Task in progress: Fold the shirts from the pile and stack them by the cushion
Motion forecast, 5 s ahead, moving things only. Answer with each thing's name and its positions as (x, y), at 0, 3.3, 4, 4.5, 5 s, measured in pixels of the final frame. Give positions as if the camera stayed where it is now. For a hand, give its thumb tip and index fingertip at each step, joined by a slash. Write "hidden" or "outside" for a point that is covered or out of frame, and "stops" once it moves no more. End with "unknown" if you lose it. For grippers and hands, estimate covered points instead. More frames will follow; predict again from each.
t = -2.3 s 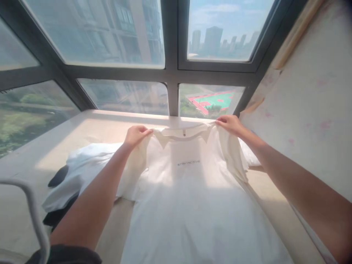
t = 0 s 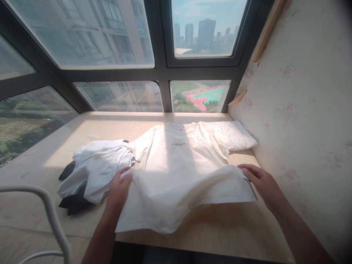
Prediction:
white shirt with black trim and black print: (98, 170) (98, 170) (98, 170) (98, 170) (94, 164)

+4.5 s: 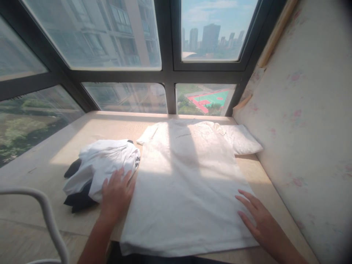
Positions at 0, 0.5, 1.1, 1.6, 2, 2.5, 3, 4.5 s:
white shirt with black trim and black print: (102, 169) (99, 162) stops
left hand: (131, 181)/(130, 173) (126, 168)/(126, 160) (128, 233)/(125, 231) (122, 219)/(119, 222) (141, 139)/(137, 137) (150, 134)/(147, 133) (138, 135)/(138, 135) (142, 149)/(145, 146)
right hand: (242, 212)/(235, 199) (194, 205)/(192, 187) (221, 207)/(217, 190) (253, 215)/(250, 203) (183, 174)/(178, 173) (179, 169)/(175, 169) stops

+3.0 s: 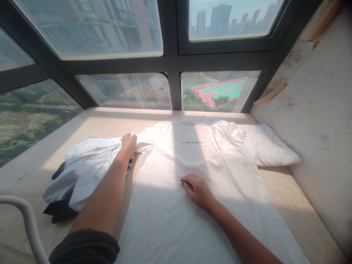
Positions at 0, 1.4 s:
left hand: (137, 136)/(138, 137) (142, 154)/(145, 150)

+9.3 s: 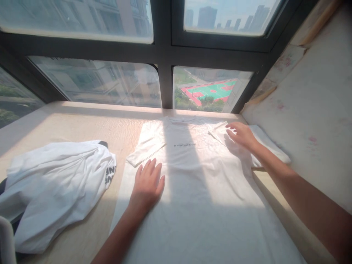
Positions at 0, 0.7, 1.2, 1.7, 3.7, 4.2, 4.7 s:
cream white T-shirt with small chest lettering: (193, 189) (191, 191) (189, 188) (195, 200) (195, 214) stops
right hand: (231, 133)/(225, 129) (246, 147)/(240, 147) (224, 135)/(220, 130) (274, 223)/(267, 208) outside outside outside/(294, 248)

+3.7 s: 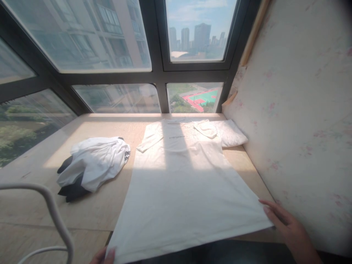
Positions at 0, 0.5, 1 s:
right hand: (266, 209)/(260, 203) (260, 210)/(254, 207) (251, 197)/(247, 193)

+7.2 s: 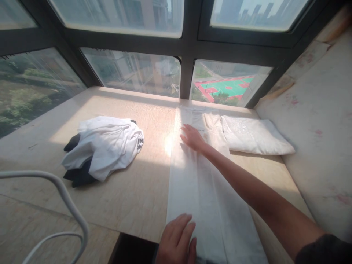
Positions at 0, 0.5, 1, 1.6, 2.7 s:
left hand: (191, 236)/(196, 223) (184, 201)/(185, 182) (190, 256)/(188, 238) (183, 255)/(191, 252) (187, 213)/(188, 195)
right hand: (182, 135)/(181, 130) (178, 140)/(177, 132) (192, 134)/(190, 136) (188, 130)/(187, 131) (185, 147)/(181, 143)

